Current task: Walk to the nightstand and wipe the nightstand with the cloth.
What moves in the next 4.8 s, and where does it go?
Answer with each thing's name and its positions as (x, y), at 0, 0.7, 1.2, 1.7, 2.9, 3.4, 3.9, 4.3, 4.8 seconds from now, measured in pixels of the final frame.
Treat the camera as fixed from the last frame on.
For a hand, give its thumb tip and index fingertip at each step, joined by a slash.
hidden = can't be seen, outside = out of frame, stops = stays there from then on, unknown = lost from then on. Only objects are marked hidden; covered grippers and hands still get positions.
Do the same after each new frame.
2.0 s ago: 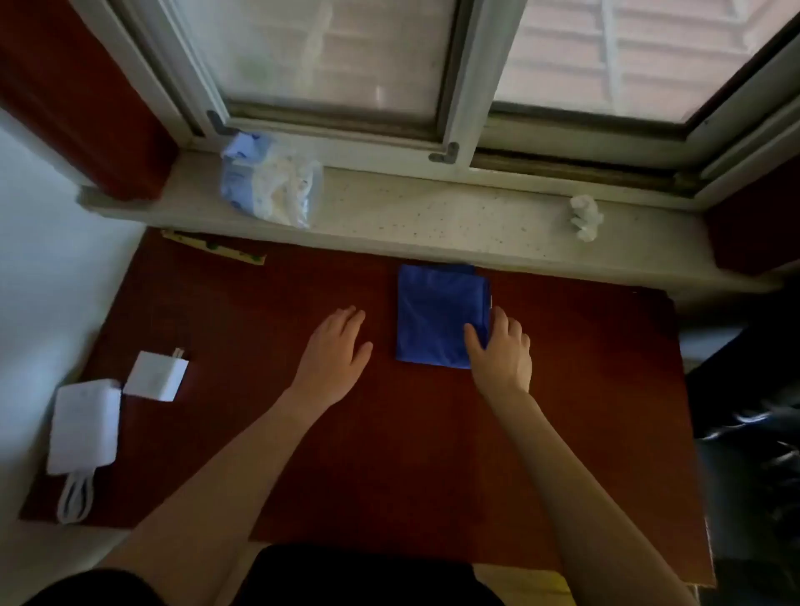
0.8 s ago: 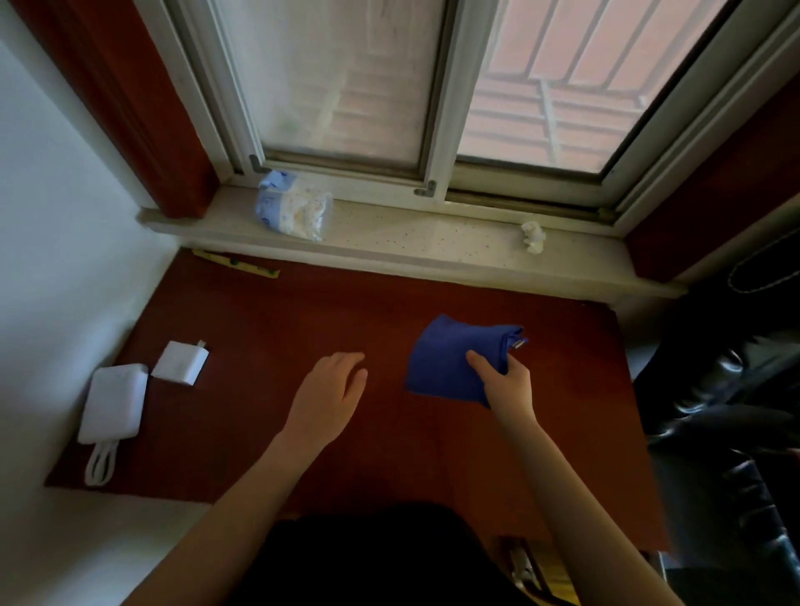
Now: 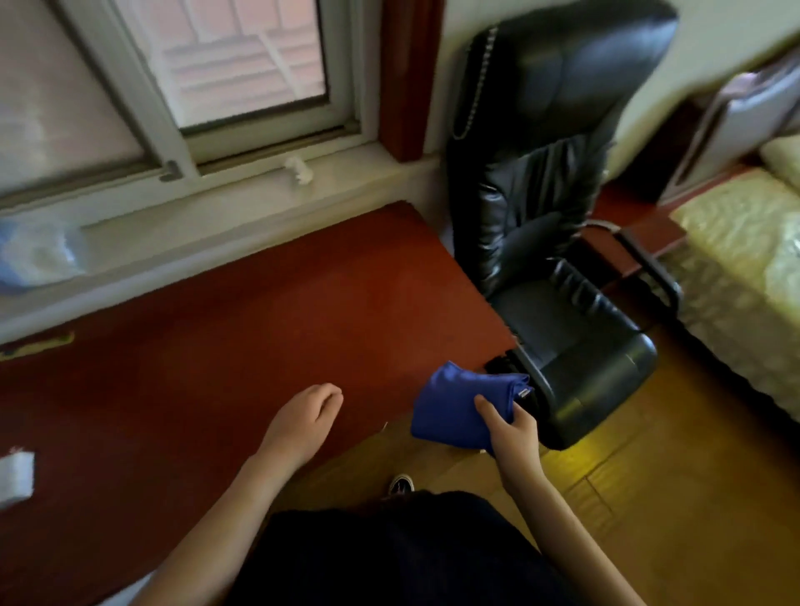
folded blue cloth: (462, 405) outside outside outside outside outside outside (791, 184) (665, 196)
left hand: (341, 390)/(343, 385) (420, 553)/(424, 551) outside outside outside outside outside (748, 226)/(744, 237) (642, 223)/(626, 223)
right hand: (479, 396)/(479, 397) outside outside outside outside outside outside (789, 182)/(782, 185) (669, 198)/(664, 196)

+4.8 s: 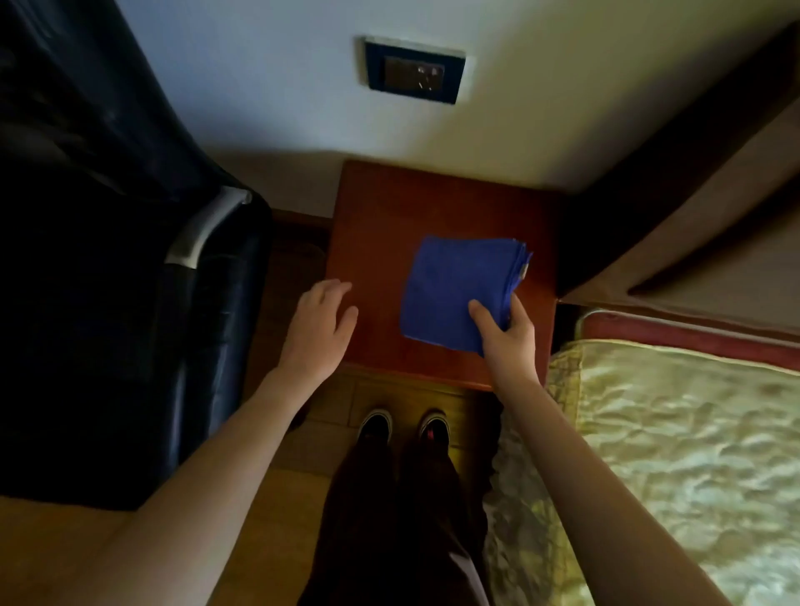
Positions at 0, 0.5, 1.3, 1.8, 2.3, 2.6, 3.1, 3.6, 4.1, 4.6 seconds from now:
folded blue cloth: (461, 291) (456, 305) (366, 190) (376, 321) (387, 238) (403, 325) (429, 267) (457, 217) (462, 347) (497, 230)
left hand: (353, 305)/(348, 282) (352, 305)/(339, 275) (324, 291)/(327, 289) (319, 294)/(332, 294) (320, 289)/(328, 289) (320, 289)/(329, 292) stops
right hand: (473, 304)/(478, 292) (470, 316)/(501, 284) (328, 197)/(332, 169) (343, 335)/(343, 296) (352, 246)/(360, 211) (367, 334)/(373, 296) (392, 268)/(406, 236) (423, 219)/(441, 189) (424, 349)/(438, 316) (462, 230)/(479, 200)

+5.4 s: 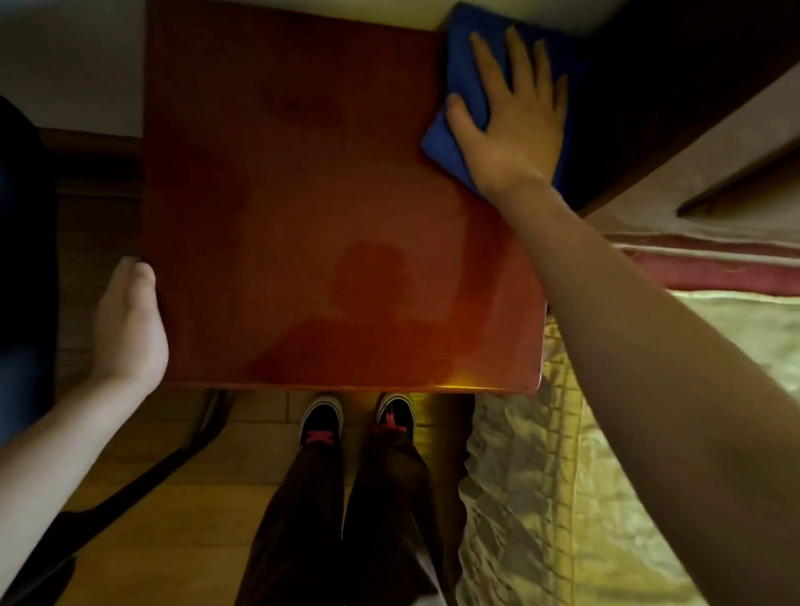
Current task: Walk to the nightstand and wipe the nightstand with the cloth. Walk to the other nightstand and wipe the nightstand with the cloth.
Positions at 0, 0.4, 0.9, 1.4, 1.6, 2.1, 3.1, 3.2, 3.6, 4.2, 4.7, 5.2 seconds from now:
folded blue cloth: (510, 106) (475, 324) (471, 322) (464, 328) (508, 416) hidden hidden hidden hidden hidden hidden hidden
left hand: (138, 263)/(173, 273) (137, 269)/(175, 289) (167, 304)/(141, 285) (152, 328)/(125, 308) (30, 376)/(58, 318) unknown
right hand: (457, 98)/(481, 42) (411, 326)/(435, 267) (478, 358)/(550, 355) (471, 360)/(486, 352) (527, 406)/(537, 385) unknown

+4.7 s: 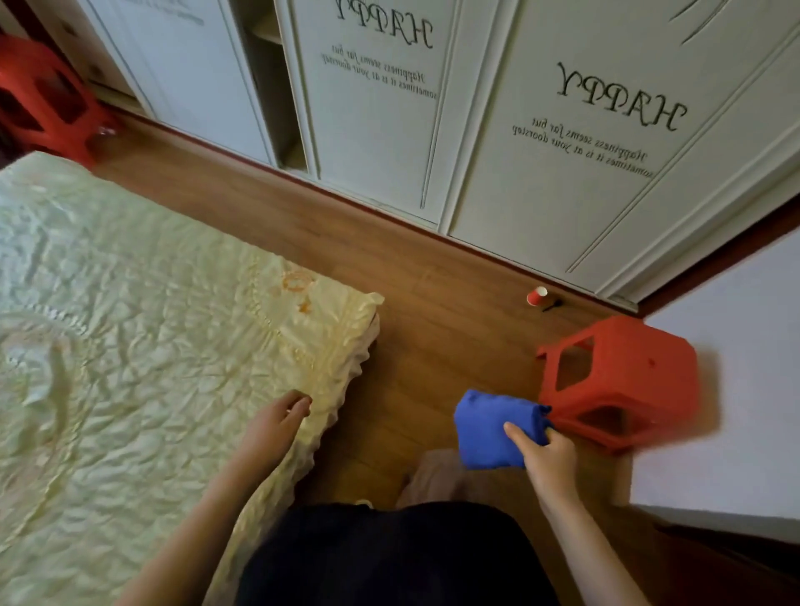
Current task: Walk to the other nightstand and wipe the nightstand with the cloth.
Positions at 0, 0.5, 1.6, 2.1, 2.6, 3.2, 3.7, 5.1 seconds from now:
folded blue cloth: (496, 430) (509, 232) (330, 53) (209, 15) outside outside outside outside
left hand: (307, 399)/(317, 403) (380, 249)/(387, 253) (253, 71)/(258, 78) (171, 71)/(179, 69) outside outside outside outside
right hand: (508, 427)/(514, 428) (511, 223)/(515, 228) (328, 45)/(332, 48) (208, 9)/(211, 10) outside outside outside outside

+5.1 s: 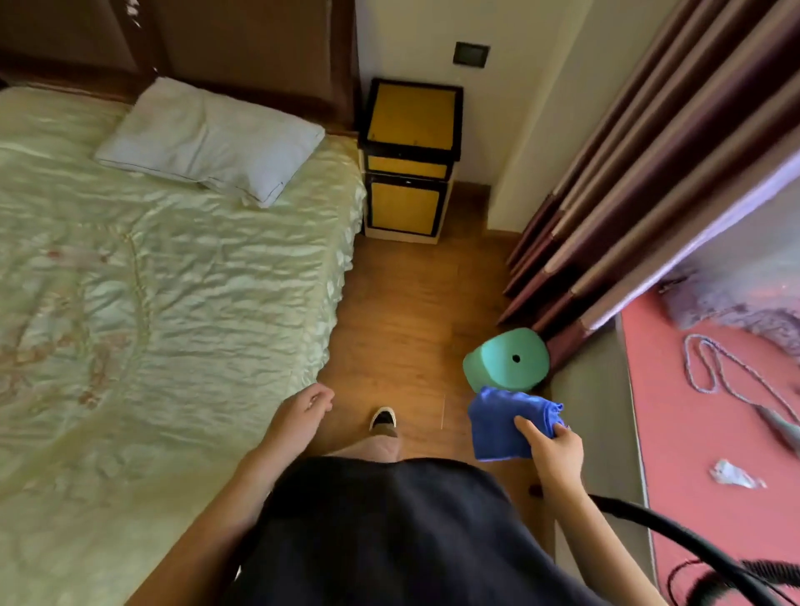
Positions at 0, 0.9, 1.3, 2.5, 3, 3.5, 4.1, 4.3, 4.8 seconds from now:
folded blue cloth: (510, 424) (475, 142) (453, 86) (410, 130) (386, 84) (393, 127) (403, 118) (408, 135) (414, 87)
left hand: (329, 394)/(340, 402) (344, 160)/(352, 167) (366, 94)/(361, 100) (362, 123)/(362, 125) stops
right hand: (521, 423)/(525, 434) (479, 134)/(485, 141) (456, 80)/(459, 86) (390, 139)/(393, 127) (370, 86)/(373, 78) (376, 135)/(380, 122) (386, 124)/(394, 112) (390, 143)/(397, 130) (397, 88)/(405, 80)

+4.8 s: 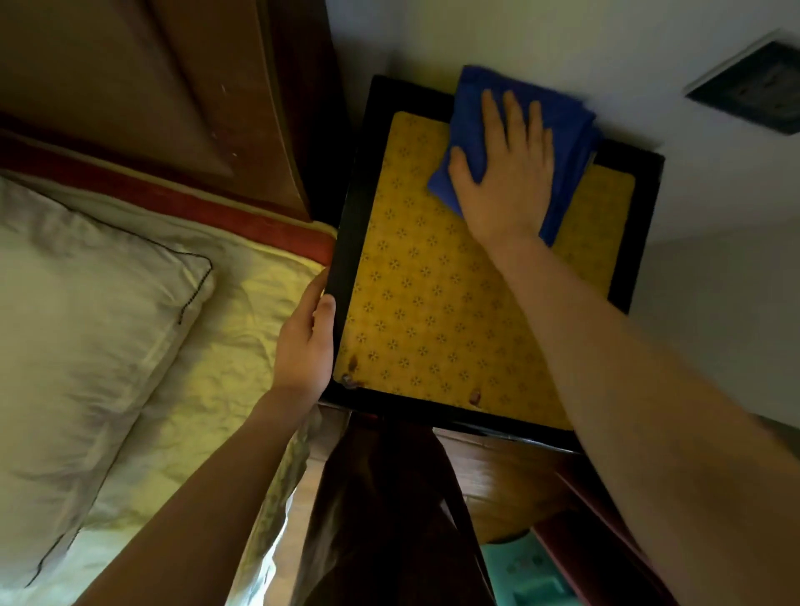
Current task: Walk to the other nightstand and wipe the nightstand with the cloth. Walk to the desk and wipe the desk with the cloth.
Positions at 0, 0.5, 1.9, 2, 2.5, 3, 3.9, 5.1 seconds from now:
folded blue cloth: (516, 152) (525, 270) (605, 289) (590, 345) (509, 369) (501, 362) hidden outside
left hand: (327, 297)/(336, 272) (327, 297)/(330, 274) (327, 298)/(336, 284) (326, 298)/(346, 288) (328, 300)/(335, 288) (325, 327)/(330, 304) unknown
right hand: (461, 152)/(493, 105) (473, 264)/(500, 220) (557, 281)/(589, 240) (543, 338)/(575, 296) (454, 374)/(478, 322) (514, 384)/(557, 390) unknown

